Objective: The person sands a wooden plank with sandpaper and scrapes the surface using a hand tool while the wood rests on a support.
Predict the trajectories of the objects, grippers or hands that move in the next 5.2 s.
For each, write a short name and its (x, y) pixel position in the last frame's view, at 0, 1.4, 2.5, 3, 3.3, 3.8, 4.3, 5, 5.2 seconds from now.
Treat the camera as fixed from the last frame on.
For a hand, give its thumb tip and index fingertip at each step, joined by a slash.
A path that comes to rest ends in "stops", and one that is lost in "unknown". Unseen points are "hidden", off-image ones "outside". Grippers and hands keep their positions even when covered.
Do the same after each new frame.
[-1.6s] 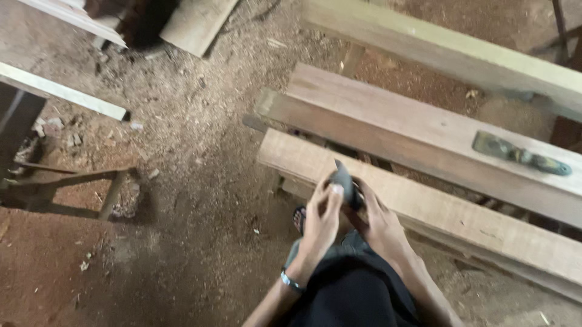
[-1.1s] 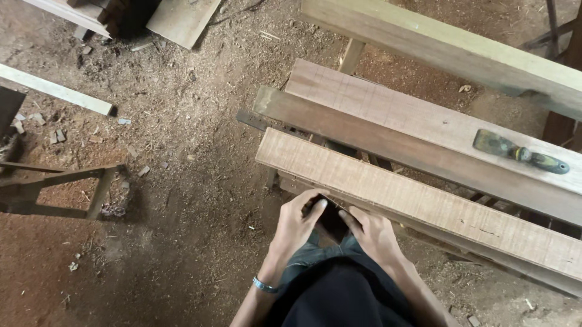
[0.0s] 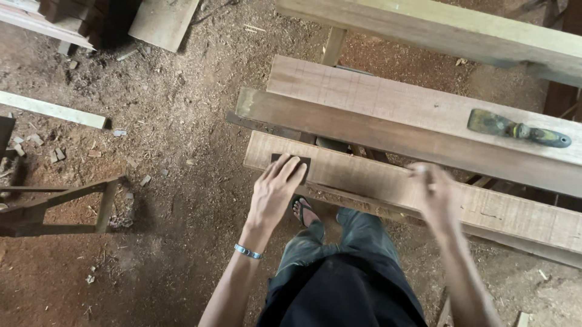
dark folded sandpaper: (291, 168) (267, 155) (301, 155) (348, 187) (348, 184) (283, 157) (321, 174) (305, 156) (316, 155)
left hand: (294, 182)/(303, 167) (286, 165)/(287, 157) (300, 169)/(303, 170) (341, 205)/(350, 184) (358, 200)/(358, 183) (295, 172)/(299, 156) (321, 192)/(329, 172) (302, 173)/(311, 155) (323, 166)/(327, 146)
right hand: (419, 172)/(411, 173) (442, 168)/(445, 163) (442, 171)/(445, 168) (438, 169)/(440, 168) (438, 171)/(437, 171) (439, 171)/(434, 171) (438, 170)/(432, 174) stops

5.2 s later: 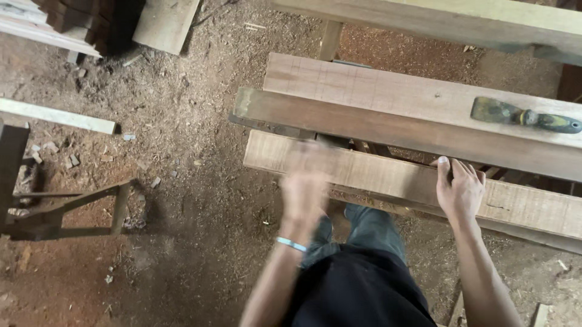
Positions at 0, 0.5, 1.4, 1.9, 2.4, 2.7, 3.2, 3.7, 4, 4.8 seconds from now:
dark folded sandpaper: (315, 153) (332, 149) (317, 173) (351, 183) (352, 179) (281, 149) (311, 148) (264, 160) (293, 165) (296, 162)
left hand: (323, 164)/(325, 143) (335, 171)/(344, 150) (311, 195)/(324, 168) (348, 199)/(356, 180) (351, 194)/(358, 177) (287, 162)/(284, 145) (322, 157)/(313, 145) (267, 175)/(265, 150) (304, 184)/(294, 161) (313, 174)/(304, 156)

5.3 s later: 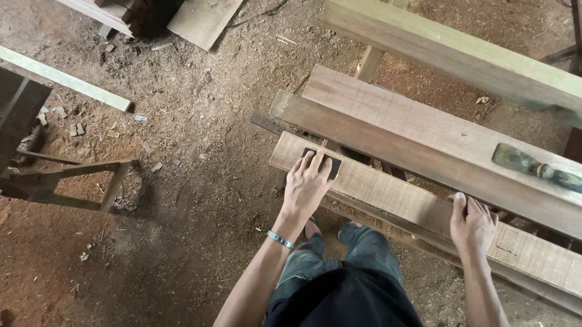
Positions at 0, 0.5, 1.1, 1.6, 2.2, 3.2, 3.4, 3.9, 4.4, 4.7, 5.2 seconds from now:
dark folded sandpaper: (321, 164) (322, 169) (313, 176) (306, 173) (296, 166) (325, 163) (326, 171) (314, 168) (316, 165) (355, 182) (337, 172)
left hand: (331, 180)/(328, 160) (318, 187)/(333, 170) (307, 192)/(323, 173) (297, 191)/(313, 173) (303, 182)/(305, 157) (324, 171)/(333, 151) (322, 182)/(333, 167) (311, 181)/(320, 164) (314, 170)/(321, 153) (346, 189)/(362, 175) (338, 193)/(347, 170)

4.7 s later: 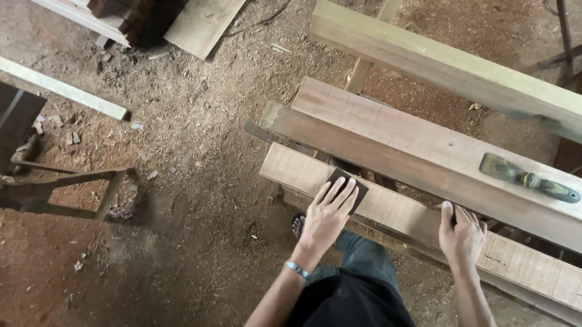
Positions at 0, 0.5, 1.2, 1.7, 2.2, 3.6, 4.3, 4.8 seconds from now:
dark folded sandpaper: (346, 190) (329, 180) (276, 176) (277, 176) (295, 166) (380, 234) (446, 249) (464, 257)
left hand: (338, 197)/(353, 183) (330, 201)/(338, 179) (288, 187)/(287, 166) (290, 192)/(289, 174) (308, 178)/(308, 162) (396, 230)/(392, 223) (345, 231)/(347, 203) (358, 228)/(346, 201)
right hand: (446, 203)/(443, 209) (445, 204)/(442, 208) (446, 204)/(443, 208) (446, 203)/(442, 208) (445, 204)/(442, 207) (389, 250)/(391, 232) (457, 256)/(462, 241) (446, 266)/(470, 241)

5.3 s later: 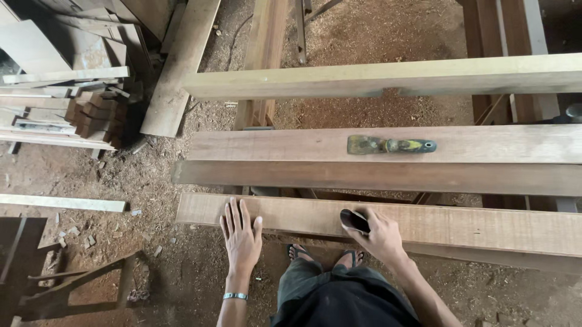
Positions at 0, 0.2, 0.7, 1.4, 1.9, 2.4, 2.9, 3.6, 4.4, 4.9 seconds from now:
dark folded sandpaper: (355, 221) (356, 222) (355, 226) (352, 224) (350, 220) (347, 197) (330, 202) (294, 202) (301, 203) (330, 201)
left hand: (259, 219)/(240, 200) (261, 217)/(242, 200) (262, 218)/(242, 200) (260, 217)/(240, 199) (257, 217)/(235, 199) (250, 214)/(237, 186) (239, 217)/(238, 179) (231, 207)/(236, 171) (231, 210)/(238, 174) (232, 210)/(240, 175)
right hand: (346, 226)/(358, 210) (347, 228)/(358, 213) (348, 229)/(358, 215) (346, 229)/(356, 213) (341, 225)/(353, 209) (334, 204)/(358, 186) (318, 206)/(332, 188) (280, 199)/(296, 182) (285, 217)/(296, 197) (318, 207)/(326, 194)

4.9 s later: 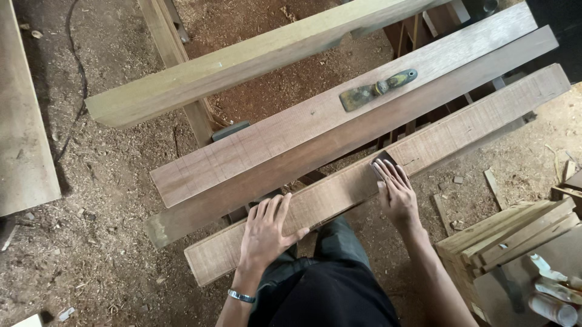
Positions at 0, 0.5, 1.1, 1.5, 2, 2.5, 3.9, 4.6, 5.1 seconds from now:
dark folded sandpaper: (387, 168) (345, 189) (337, 190) (349, 194) (354, 195) (354, 198) (360, 201) (358, 193) (363, 190)
right hand: (379, 179)/(379, 164) (339, 212)/(339, 188) (326, 207)/(324, 183) (341, 210)/(338, 189) (340, 211)/(341, 194) (351, 217)/(343, 192) (360, 205)/(348, 194) (359, 202)/(348, 190) (359, 205)/(352, 184)

